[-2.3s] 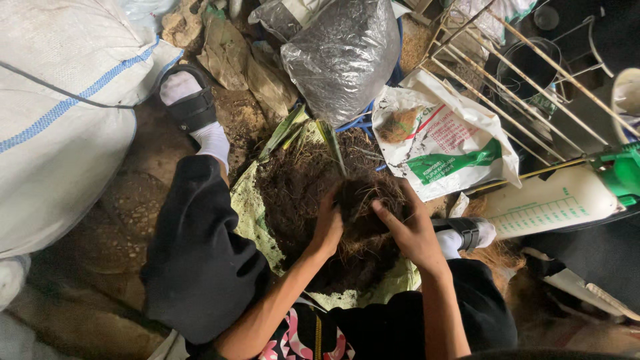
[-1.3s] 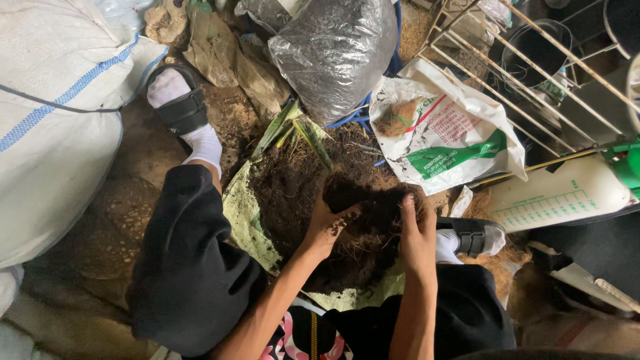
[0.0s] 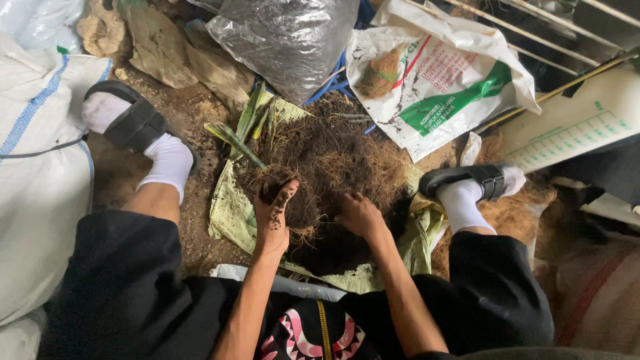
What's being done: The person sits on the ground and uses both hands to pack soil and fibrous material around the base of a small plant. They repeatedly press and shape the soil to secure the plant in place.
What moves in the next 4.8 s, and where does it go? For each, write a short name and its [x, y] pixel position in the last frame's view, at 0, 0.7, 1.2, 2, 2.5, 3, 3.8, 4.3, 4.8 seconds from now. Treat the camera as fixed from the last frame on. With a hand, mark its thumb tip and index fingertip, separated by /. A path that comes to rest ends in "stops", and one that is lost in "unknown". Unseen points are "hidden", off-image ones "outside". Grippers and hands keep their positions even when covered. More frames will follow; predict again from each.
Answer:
small plant with soil and fiber root ball: [282, 188] [315, 185] [320, 193] [313, 194] [314, 198] [270, 193] [278, 190] [331, 192] [335, 184]
left hand: [290, 188]/[284, 178] [315, 183]/[309, 170] [317, 179]/[317, 172] [341, 201]/[331, 184] [336, 206]/[320, 206] [291, 192]/[273, 182] [281, 182]/[278, 177] [324, 179]/[337, 179] [344, 185]/[343, 175]
right hand: [337, 218]/[344, 196] [349, 190]/[356, 174] [343, 199]/[340, 184] [343, 197]/[328, 187] [339, 196]/[310, 203] [312, 205]/[306, 187] [328, 243]/[322, 224] [361, 186]/[363, 168] [370, 178]/[384, 158]

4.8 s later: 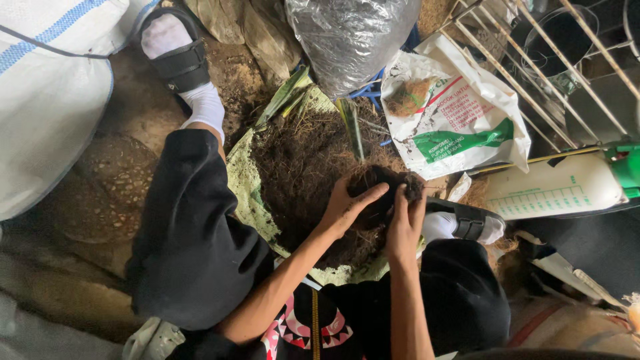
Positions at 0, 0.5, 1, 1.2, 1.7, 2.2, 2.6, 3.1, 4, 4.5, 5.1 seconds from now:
small plant with soil and fiber root ball: [368, 186] [351, 186] [344, 184] [347, 196] [330, 204] [312, 175] [296, 165] [283, 159] [306, 173] [344, 175] [399, 180]
left hand: [381, 190]/[379, 180] [372, 189]/[367, 181] [369, 186]/[354, 171] [377, 206]/[365, 187] [362, 197]/[354, 198] [334, 178]/[314, 156] [313, 171]/[296, 153] [299, 162]/[280, 146] [301, 155]/[304, 147] [357, 176]/[356, 172] [400, 164]/[389, 171]
right hand: [404, 191]/[418, 177] [388, 192]/[377, 179] [373, 190]/[353, 175] [374, 198]/[343, 185] [356, 193]/[335, 184] [338, 186]/[335, 179] [332, 202]/[366, 182] [282, 238]/[299, 196] [310, 209]/[310, 193] [418, 191]/[405, 184] [428, 198]/[438, 179]

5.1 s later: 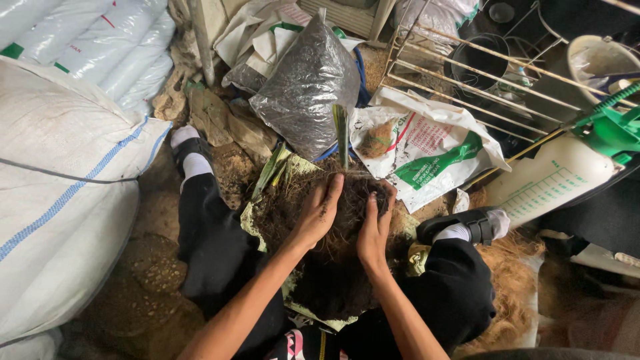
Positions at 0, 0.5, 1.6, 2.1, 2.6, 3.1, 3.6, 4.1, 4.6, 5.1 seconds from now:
small plant with soil and fiber root ball: [347, 192] [343, 208] [325, 211] [322, 207] [328, 203] [339, 216] [331, 216] [307, 215] [301, 210] [305, 209]
left hand: [337, 178]/[341, 189] [336, 185]/[340, 202] [317, 202]/[321, 202] [316, 191]/[319, 195] [336, 198]/[335, 198] [357, 221]/[346, 203] [350, 217]/[337, 200] [301, 191]/[291, 189] [296, 194]/[291, 187] [298, 189]/[305, 186]
right hand: [373, 199]/[380, 184] [339, 211]/[346, 203] [342, 217]/[343, 209] [339, 229]/[335, 203] [356, 201]/[336, 195] [369, 214]/[336, 197] [367, 217]/[345, 200] [338, 213]/[340, 210] [315, 278]/[315, 248] [327, 242]/[333, 231]

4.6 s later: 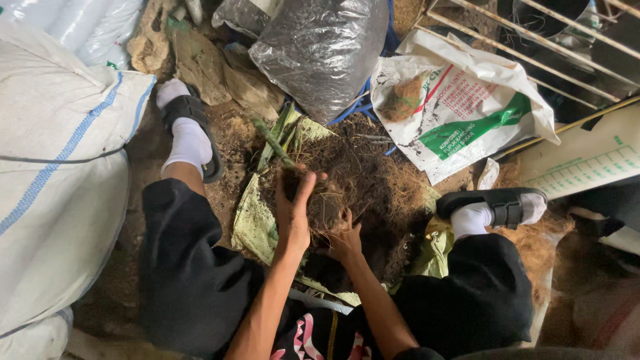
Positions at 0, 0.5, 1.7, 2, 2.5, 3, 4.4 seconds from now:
small plant with soil and fiber root ball: [314, 195] [318, 193] [345, 194] [333, 197] [333, 195] [335, 195] [298, 181]
left hand: [309, 178]/[302, 167] [311, 171]/[319, 165] [348, 202]/[345, 188] [338, 191]/[319, 177] [331, 181]/[310, 177] [343, 192]/[326, 176] [318, 182]/[304, 172]
right hand: [321, 252]/[322, 221] [336, 217]/[342, 205] [361, 201]/[378, 184] [358, 211]/[369, 193] [357, 204]/[360, 194] [361, 201]/[367, 194] [342, 263]/[330, 236]

